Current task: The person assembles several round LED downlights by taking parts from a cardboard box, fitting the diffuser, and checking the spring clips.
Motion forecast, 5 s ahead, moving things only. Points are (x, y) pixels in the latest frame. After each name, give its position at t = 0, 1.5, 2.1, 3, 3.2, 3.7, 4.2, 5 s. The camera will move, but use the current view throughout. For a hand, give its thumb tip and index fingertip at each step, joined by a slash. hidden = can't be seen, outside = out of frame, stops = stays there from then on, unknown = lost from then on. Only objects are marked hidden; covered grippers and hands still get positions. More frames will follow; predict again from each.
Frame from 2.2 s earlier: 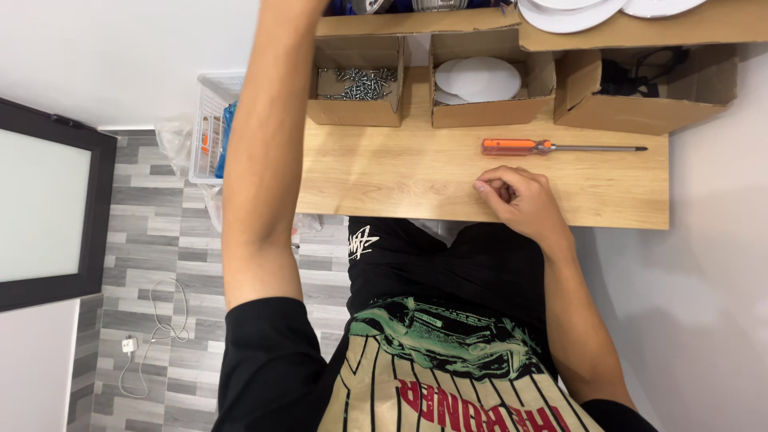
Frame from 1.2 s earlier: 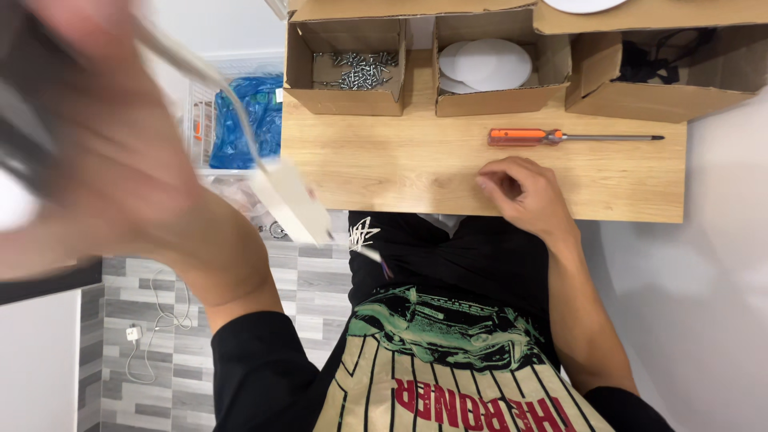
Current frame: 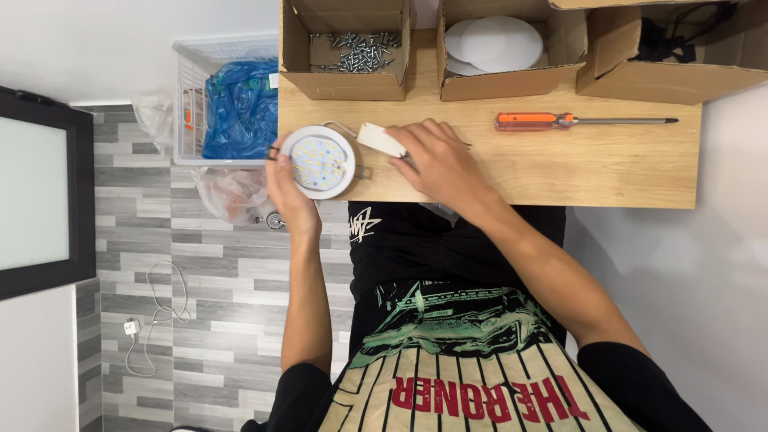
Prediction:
LED downlight body with wired white driver: (318, 162) (360, 161) stops
white plastic trim ring: hidden hidden (534, 183) (492, 168) (495, 165) (495, 165) (495, 165) (522, 178)
frosted round diffuser disc: (500, 43) (500, 43) (500, 43) (512, 50) (518, 48) (546, 91) (520, 205) (534, 179)
left hand: (284, 162)/(291, 140) (393, 200)/(384, 186) (461, 185)/(468, 158) (504, 88)/(499, 49) (502, 69)/(494, 51) (498, 123)/(526, 106) (498, 224)/(513, 216) (512, 233)/(486, 195)

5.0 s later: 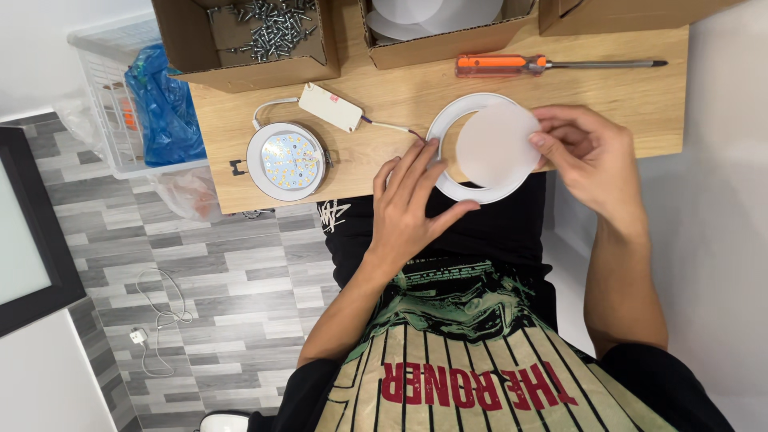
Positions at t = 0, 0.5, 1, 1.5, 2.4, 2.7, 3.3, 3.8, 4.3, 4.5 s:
LED downlight body with wired white driver: (287, 161) (287, 161) (287, 161) (287, 161) (282, 162) (265, 185) (264, 282) (350, 356) (408, 246) (426, 182)
white plastic trim ring: (482, 148) (479, 146) (478, 146) (443, 130) (431, 131) stops
frosted round diffuser disc: (498, 145) (479, 145) (479, 146) (440, 132) (423, 136) stops
left hand: (481, 208)/(446, 172) (478, 207)/(443, 163) (477, 207)/(452, 168) (414, 223)/(400, 202) (313, 196)/(249, 160) (297, 224)/(236, 200) (285, 333)/(219, 274) (361, 404)/(319, 354) (395, 292)/(357, 250) (409, 206)/(385, 167)
right hand: (535, 143)/(536, 121) (515, 137)/(516, 117) (500, 148)/(511, 121) (479, 144)/(481, 124) (339, 171)/(317, 155) (330, 183)/(291, 141) (334, 276)/(292, 203) (414, 357)/(417, 340) (458, 264)/(482, 218) (468, 200)/(491, 166)

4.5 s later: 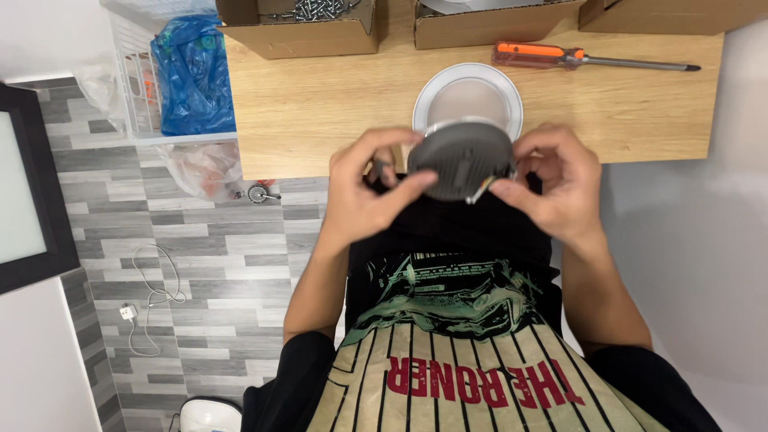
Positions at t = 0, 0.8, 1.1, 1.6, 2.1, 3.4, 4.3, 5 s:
LED downlight body with wired white driver: (462, 158) (472, 114) (470, 112) (469, 113) (468, 113) (472, 116) (489, 149) (488, 177)
white plastic trim ring: (468, 108) (468, 108) (468, 108) (468, 108) (468, 108) (480, 113) (502, 143) (519, 174)
left hand: (440, 184)/(422, 141) (450, 116)/(446, 92) (447, 110)/(444, 91) (447, 111)/(444, 92) (446, 113)/(442, 94) (462, 173)/(498, 88) (487, 206)/(504, 119) (491, 237)/(497, 145)
right hand: (496, 188)/(522, 155) (505, 119)/(513, 100) (502, 116)/(509, 98) (500, 116)/(507, 98) (500, 119)/(506, 99) (491, 121)/(502, 100) (541, 157)/(578, 107) (488, 257)/(538, 126)

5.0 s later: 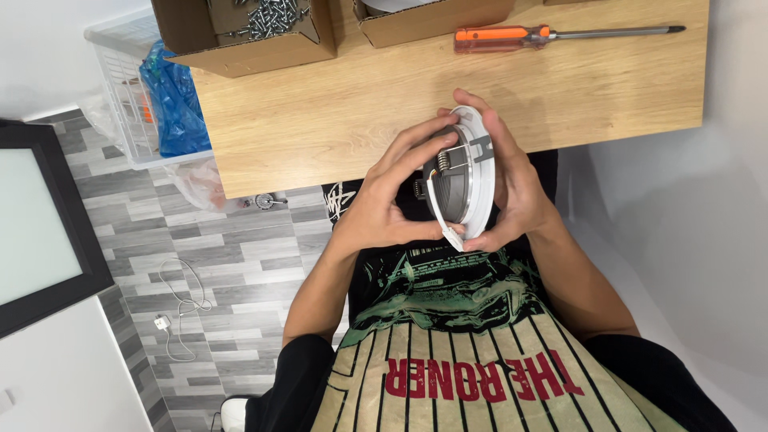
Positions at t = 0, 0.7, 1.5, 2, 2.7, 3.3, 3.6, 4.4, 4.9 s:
LED downlight body with wired white driver: (451, 178) (454, 178) (459, 179) (462, 178) (465, 186) (463, 215) (471, 187) (457, 168) (488, 141)
white plastic trim ring: (478, 174) (480, 174) (483, 177) (486, 178) (491, 187) (493, 213) (500, 185) (481, 168) (500, 141)
left hand: (463, 237)/(457, 143) (470, 228)/(456, 132) (478, 226)/(458, 136) (476, 215)/(459, 137) (477, 239)/(463, 141) (484, 260)/(470, 180) (495, 254)/(478, 143) (489, 241)/(475, 139) (457, 223)/(452, 162)
right hand: (466, 257)/(491, 121) (477, 253)/(486, 109) (483, 248)/(487, 100) (486, 258)/(491, 98) (474, 271)/(509, 124) (479, 271)/(497, 120) (513, 265)/(516, 104) (529, 196)/(462, 87) (587, 120)/(472, 78)

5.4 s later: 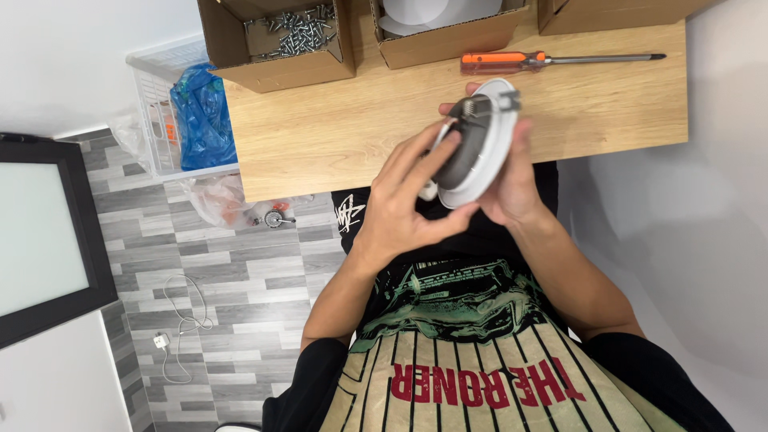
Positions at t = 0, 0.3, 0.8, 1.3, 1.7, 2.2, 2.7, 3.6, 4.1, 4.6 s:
LED downlight body with wired white driver: (466, 144) (434, 139) (391, 132) (350, 133) (371, 169) (402, 173) (383, 166) hidden hidden hidden
white plastic trim ring: (482, 144) (431, 125) (401, 120) (340, 130) (375, 166) (408, 175) (391, 167) (145, 144) (168, 124) (187, 138)
frosted round diffuser disc: hidden (431, 126) (397, 122) (335, 133) (375, 170) (407, 177) (392, 171) (144, 141) (167, 123) (186, 138)
left hand: (477, 204)/(454, 144) (375, 146)/(397, 123) (352, 138)/(392, 127) (307, 140)/(352, 125) (316, 159)/(341, 146) (359, 161)/(386, 154) (333, 164)/(365, 134) (77, 169)/(94, 136) (116, 124)/(137, 116) (153, 125)/(170, 131)
right hand: (522, 127)/(471, 97) (472, 146)/(475, 108) (427, 224)/(418, 183) (438, 246)/(425, 206) (461, 177)/(463, 139) (448, 166)/(440, 132) (437, 165)/(402, 117) (369, 198)/(358, 142) (361, 202)/(360, 160) (359, 199)/(361, 161)

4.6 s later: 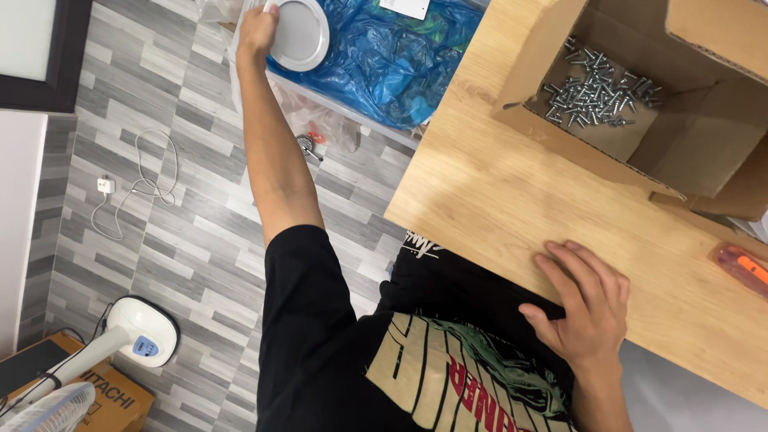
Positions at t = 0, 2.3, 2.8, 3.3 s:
white plastic trim ring: (296, 32) hidden hidden (345, 71)
frosted round diffuser disc: (296, 31) hidden hidden (344, 70)
left hand: (278, 2)/(289, 16) outside unknown
right hand: (523, 310)/(542, 264) (527, 318)/(547, 283) (527, 319)/(545, 284) (532, 319)/(553, 285)

